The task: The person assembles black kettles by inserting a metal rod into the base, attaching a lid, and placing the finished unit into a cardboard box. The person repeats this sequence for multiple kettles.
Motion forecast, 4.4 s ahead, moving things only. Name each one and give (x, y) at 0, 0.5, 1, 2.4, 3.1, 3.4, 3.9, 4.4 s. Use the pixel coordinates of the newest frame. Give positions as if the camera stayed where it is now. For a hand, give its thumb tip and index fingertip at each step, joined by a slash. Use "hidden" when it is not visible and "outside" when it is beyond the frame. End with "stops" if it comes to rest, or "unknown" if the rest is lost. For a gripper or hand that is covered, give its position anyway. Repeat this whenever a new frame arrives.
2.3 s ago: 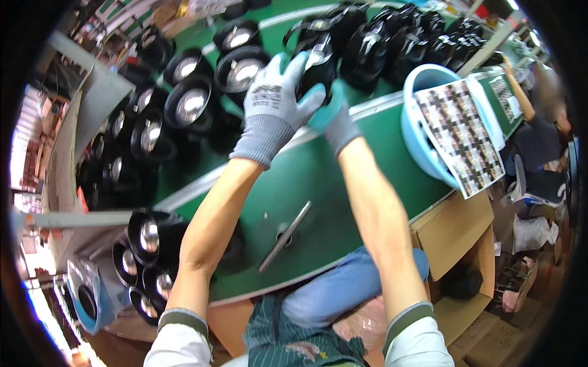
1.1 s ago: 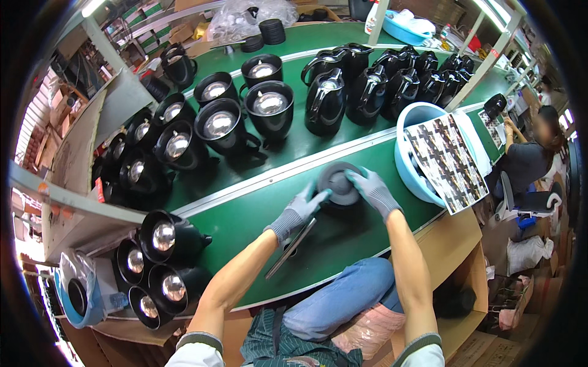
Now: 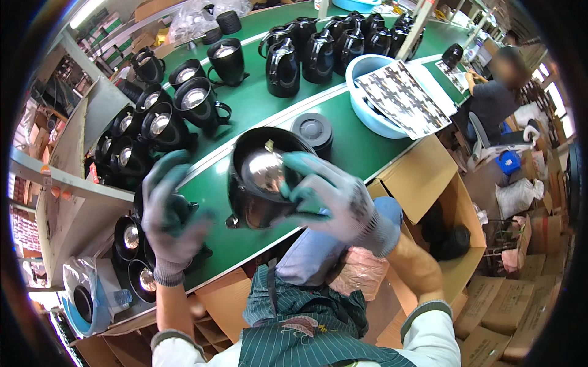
black kettle: (268, 177) (257, 223) (244, 225) (321, 238) (300, 239) (311, 235) (349, 238) (342, 270)
black round lid: (311, 129) (311, 129) (306, 121) (376, 236) (363, 243) (375, 235) (404, 227) (352, 258)
left hand: (202, 207)/(193, 171) (234, 238)/(242, 226) (229, 231)/(237, 225) (278, 220)/(280, 204) (273, 220)/(276, 208) (276, 220)/(277, 200) (315, 242)/(311, 216) (270, 200)/(260, 183)
right hand: (295, 219)/(298, 190) (295, 264)/(297, 236) (299, 153)/(306, 106) (371, 247)/(365, 210) (355, 257)/(363, 215) (362, 260)/(370, 204) (408, 235)/(395, 212) (347, 282)/(365, 230)

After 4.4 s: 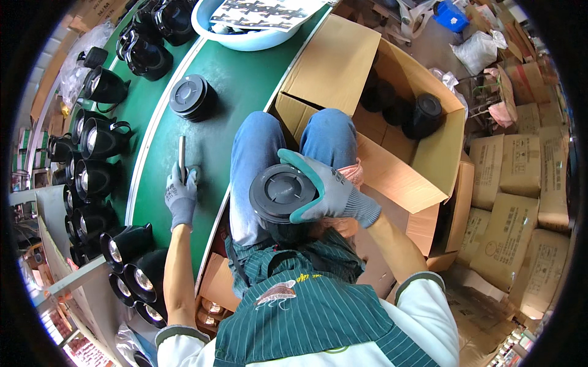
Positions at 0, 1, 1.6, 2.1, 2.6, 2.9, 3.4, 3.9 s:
black kettle: (287, 207) (284, 225) (284, 225) (284, 225) (284, 225) (284, 225) (282, 202) (125, 98)
metal T-handle wrench: (183, 167) (278, 206) (285, 207) (266, 218) (293, 195) (281, 195) (177, 182) (151, 189)
black round lid: (284, 192) (280, 217) (280, 217) (280, 217) (280, 217) (280, 217) (282, 189) (153, 66)
left hand: (196, 172)/(181, 163) (247, 166)/(268, 149) (342, 154)/(352, 152) (281, 178)/(267, 163) (300, 224)/(275, 182) (275, 226)/(281, 170) (185, 189)/(165, 181) (133, 126)/(107, 118)
right hand: (294, 221)/(285, 153) (351, 186)/(318, 193) (255, 290)/(273, 273) (269, 205)/(245, 192) (296, 175)/(292, 161) (293, 202)/(300, 177) (285, 236)/(289, 170) (207, 73)/(193, 79)

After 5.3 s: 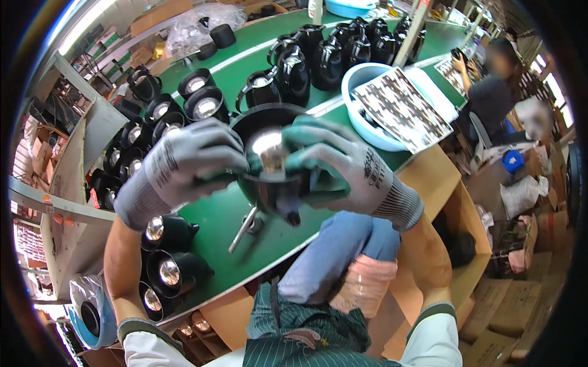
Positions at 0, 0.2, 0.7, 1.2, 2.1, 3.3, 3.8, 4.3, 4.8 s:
black kettle: (273, 161) (307, 231) (277, 233) (260, 240) (310, 261) (318, 262) (323, 268) (371, 298) (341, 297)
metal T-handle wrench: (246, 226) (246, 226) (246, 226) (246, 226) (246, 226) (246, 226) (246, 226) (246, 226) (361, 275)
black round lid: (311, 153) (311, 153) (311, 153) (313, 143) (377, 264) (382, 269) (387, 274) (377, 288) (343, 292)
left hand: (226, 184)/(242, 160) (253, 249)/(269, 214) (248, 231)/(246, 218) (257, 263)/(257, 249) (274, 253)/(275, 237) (268, 246)/(272, 232) (285, 250)/(287, 234) (276, 246)/(269, 218) (340, 290)/(353, 253)
right hand: (310, 200)/(302, 154) (333, 260)/(337, 229) (317, 229)/(316, 222) (302, 171)/(314, 127) (354, 311)/(381, 238) (372, 298)/(381, 237) (378, 290)/(389, 246) (365, 302)/(377, 259) (403, 268)/(384, 244)

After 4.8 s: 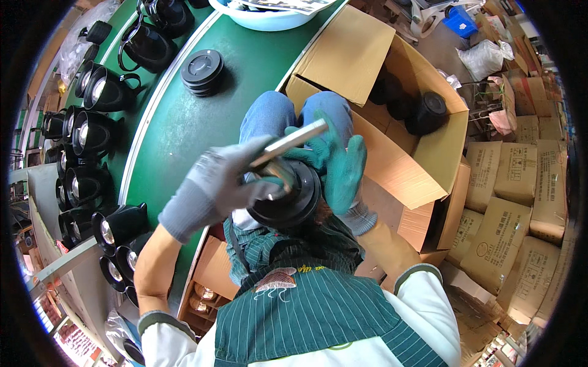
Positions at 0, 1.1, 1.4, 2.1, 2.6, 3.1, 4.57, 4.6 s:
black kettle: (285, 199) (265, 201) (265, 201) (248, 103) (151, 49) (153, 32) (158, 28) (158, 28)
black kettle: (107, 91) (107, 91) (107, 91) (107, 91) (107, 91) (109, 79) (204, 184) (204, 183)
metal T-handle wrench: (272, 158) (267, 189) (247, 175) (164, 161) stops
black round lid: (285, 192) (263, 195) (263, 195) (296, 52) hidden hidden hidden hidden
left hand: (272, 190)/(267, 138) (339, 149)/(364, 126) (230, 118)/(249, 96) (220, 198)/(183, 168) (151, 53)/(133, 47) (123, 69)/(113, 49) (191, 197)/(188, 184) (190, 197)/(188, 184)
right hand: (345, 133)/(313, 116) (243, 284)/(257, 266) (265, 260)/(255, 217) (314, 57)/(284, 59) (174, 50)/(156, 70) (167, 24)/(160, 41) (198, 93)/(198, 49) (199, 93)/(198, 50)

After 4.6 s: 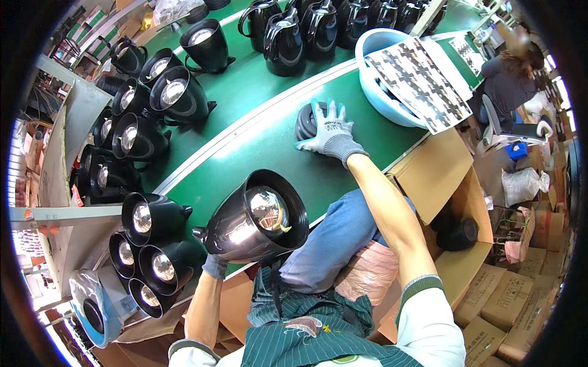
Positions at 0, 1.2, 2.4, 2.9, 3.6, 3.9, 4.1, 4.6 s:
black kettle: (254, 217) (302, 232) (312, 240) (305, 242) (340, 219) (338, 225) (323, 233) (309, 240)
black round lid: (315, 118) (396, 272) (398, 266) (394, 284) (419, 242) (428, 266) (410, 290) (394, 276)
left hand: (241, 229)/(242, 213) (258, 223)/(276, 218) (260, 217)/(269, 206) (255, 207)/(264, 196) (279, 197)/(285, 177) (279, 204)/(284, 185) (277, 208)/(287, 193) (258, 212)/(260, 195)
right hand: (301, 143)/(319, 99) (364, 293)/(405, 216) (389, 283)/(406, 208) (341, 318)/(403, 254) (416, 234)/(424, 191) (404, 267)/(428, 216) (383, 302)/(430, 231) (373, 308)/(412, 231)

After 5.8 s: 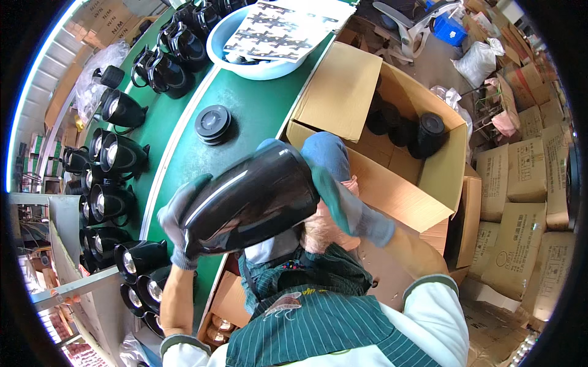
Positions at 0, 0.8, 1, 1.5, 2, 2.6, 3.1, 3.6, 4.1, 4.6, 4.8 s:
black kettle: (249, 200) (271, 205) (289, 196) (285, 236) (295, 241) (295, 241) (295, 241) (295, 241) (296, 235) (223, 168) (162, 133)
metal T-handle wrench: (182, 214) (182, 214) (182, 214) (197, 201) (292, 193) (291, 220) (271, 221) (253, 204) (188, 195) (160, 217) (160, 217)
black round lid: (307, 176) (326, 187) (338, 155) (283, 224) (293, 234) (293, 234) (293, 234) (293, 234) (301, 221) (262, 116) (190, 103)
left hand: (215, 214)/(207, 191) (233, 211)/(235, 194) (259, 226)/(243, 201) (204, 210)/(192, 196) (312, 233)/(282, 194) (314, 246)/(285, 193) (255, 217)/(249, 166) (310, 158)/(321, 156) (193, 208)/(190, 202) (225, 226)/(192, 209) (168, 166)/(142, 156)
right hand: (305, 220)/(294, 155) (325, 205)/(315, 144) (343, 158)/(322, 145) (286, 255)/(277, 180) (283, 157)/(261, 157) (300, 172)/(282, 175) (346, 183)/(327, 223) (263, 292)/(270, 277) (299, 261)/(294, 211) (264, 119)/(250, 122) (229, 115)/(215, 127)

